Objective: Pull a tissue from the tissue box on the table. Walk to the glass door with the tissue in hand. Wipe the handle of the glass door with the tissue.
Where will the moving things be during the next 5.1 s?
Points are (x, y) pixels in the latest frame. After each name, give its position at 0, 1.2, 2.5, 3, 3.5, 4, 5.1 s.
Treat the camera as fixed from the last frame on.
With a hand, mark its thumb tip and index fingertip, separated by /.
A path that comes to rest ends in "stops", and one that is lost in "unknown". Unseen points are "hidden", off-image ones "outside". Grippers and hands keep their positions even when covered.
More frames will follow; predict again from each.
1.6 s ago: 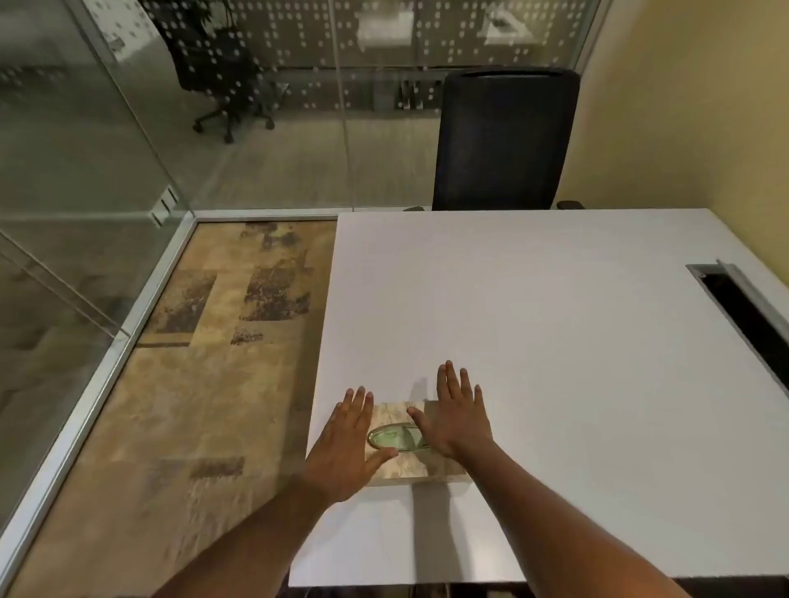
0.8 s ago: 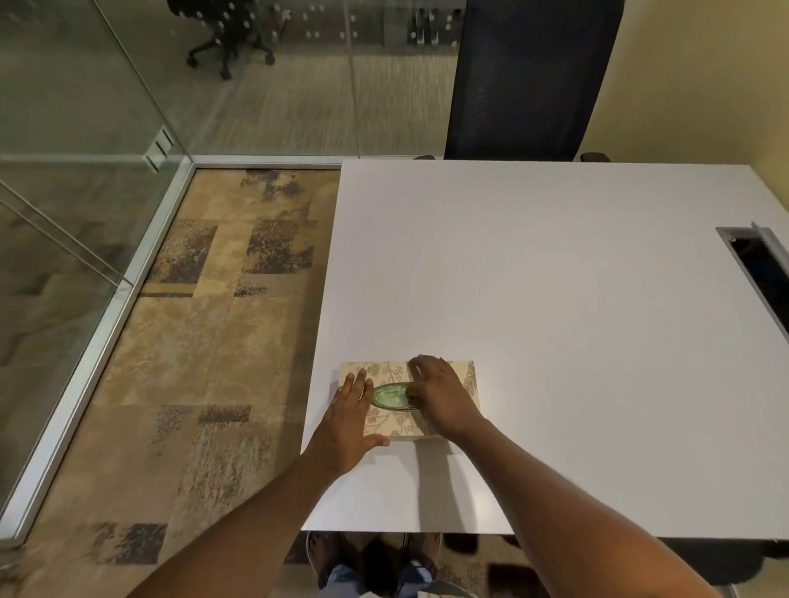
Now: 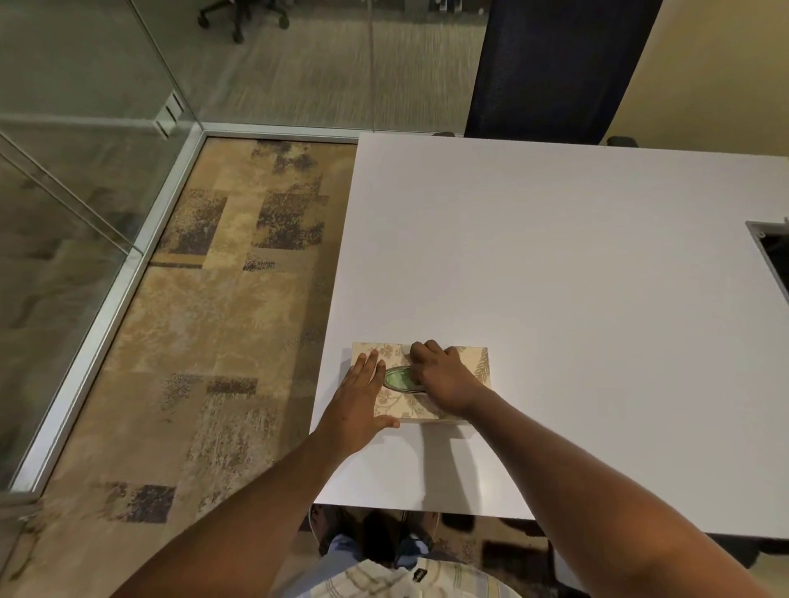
white paper tissue: hidden (399, 345) outside outside outside outside hidden
left hand: (402, 419)/(381, 356) (381, 321)/(376, 315) outside outside outside outside unknown
right hand: (419, 377)/(420, 378) (399, 344)/(402, 315) outside outside outside outside unknown

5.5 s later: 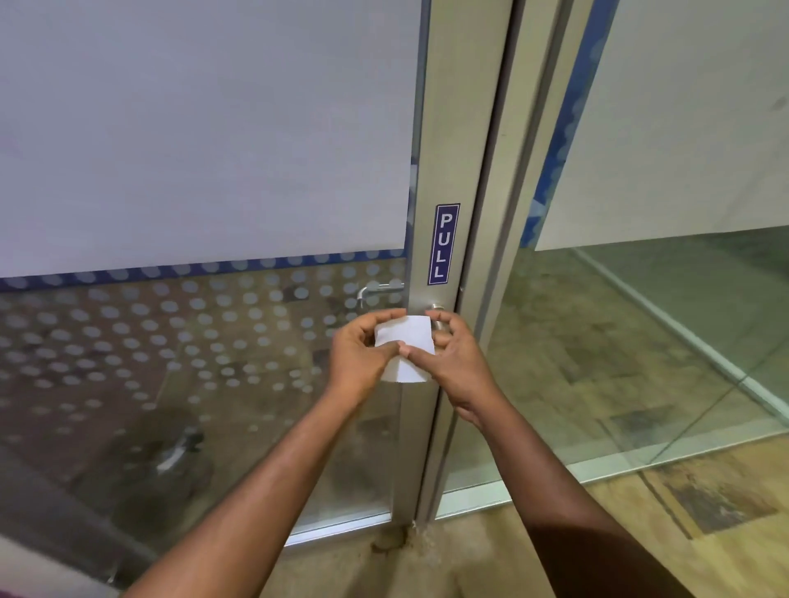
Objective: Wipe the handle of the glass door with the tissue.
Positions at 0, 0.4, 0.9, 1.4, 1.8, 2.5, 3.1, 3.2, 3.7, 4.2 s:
white paper tissue: (406, 345) (425, 327) (431, 319) (423, 309) (425, 305) (425, 308) (438, 310) (439, 310) (430, 323) (433, 333)
left hand: (400, 348)/(400, 314) (407, 316)/(404, 302) (414, 304)/(413, 296) (411, 287)/(398, 284) (413, 304)/(412, 289) (411, 301)/(415, 302) (350, 297)/(344, 273) (348, 304)/(343, 268) (351, 308)/(328, 262) (321, 289)/(308, 248)
right hand: (399, 349)/(422, 320) (434, 316)/(449, 305) (439, 320)/(439, 304) (438, 311)/(444, 282) (438, 310)/(438, 295) (428, 306)/(420, 294) (452, 325)/(439, 306) (450, 326)/(437, 306) (443, 339)/(425, 320) (442, 350)/(430, 327)

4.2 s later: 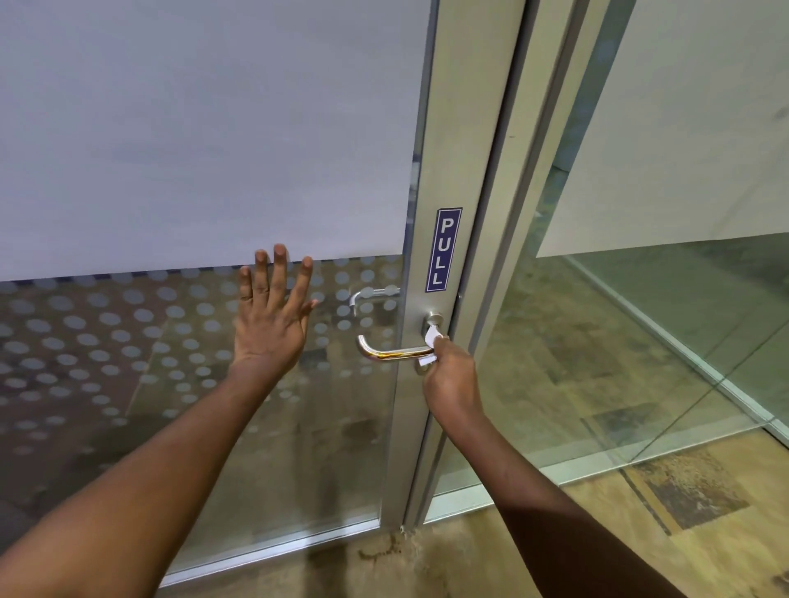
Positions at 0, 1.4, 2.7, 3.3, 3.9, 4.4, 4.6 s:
white paper tissue: (430, 343) (374, 349) (359, 344) (396, 356) (422, 353) (433, 331) (433, 331)
right hand: (440, 361)/(427, 336) (395, 377)/(379, 348) (362, 362)/(350, 332) (406, 363)/(398, 358) (433, 358)/(422, 349) (459, 341)/(434, 326) (459, 343)/(432, 328)

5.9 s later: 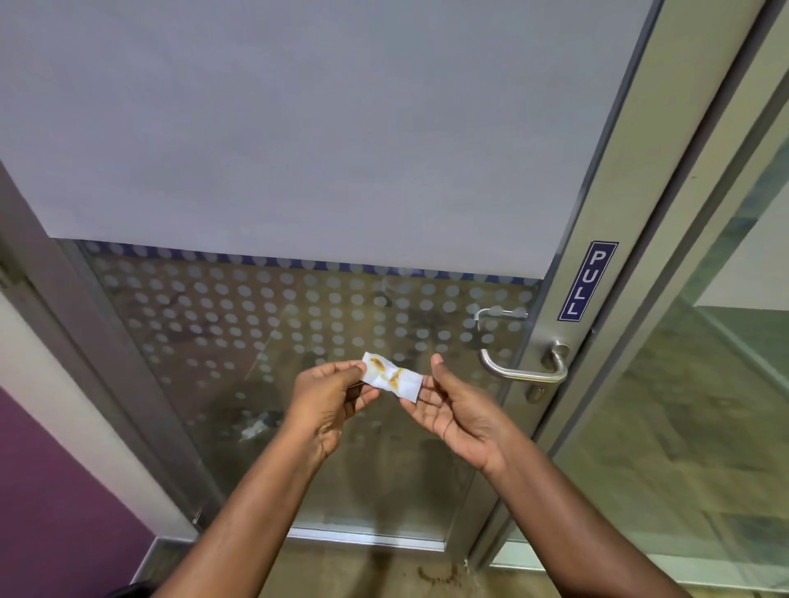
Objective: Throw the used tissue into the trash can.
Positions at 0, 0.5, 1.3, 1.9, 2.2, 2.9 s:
white paper tissue: (392, 377) (359, 406) (331, 386) (342, 395) (303, 412) outside
left hand: (365, 371)/(369, 370) (331, 414)/(336, 402) (327, 393)/(336, 388) (342, 394)/(343, 392) (301, 409)/(302, 410) outside
right hand: (423, 363)/(413, 377) (385, 414)/(381, 400) (335, 378)/(328, 384) (347, 383)/(344, 383) (303, 407)/(304, 403) (57, 590)/(59, 591)

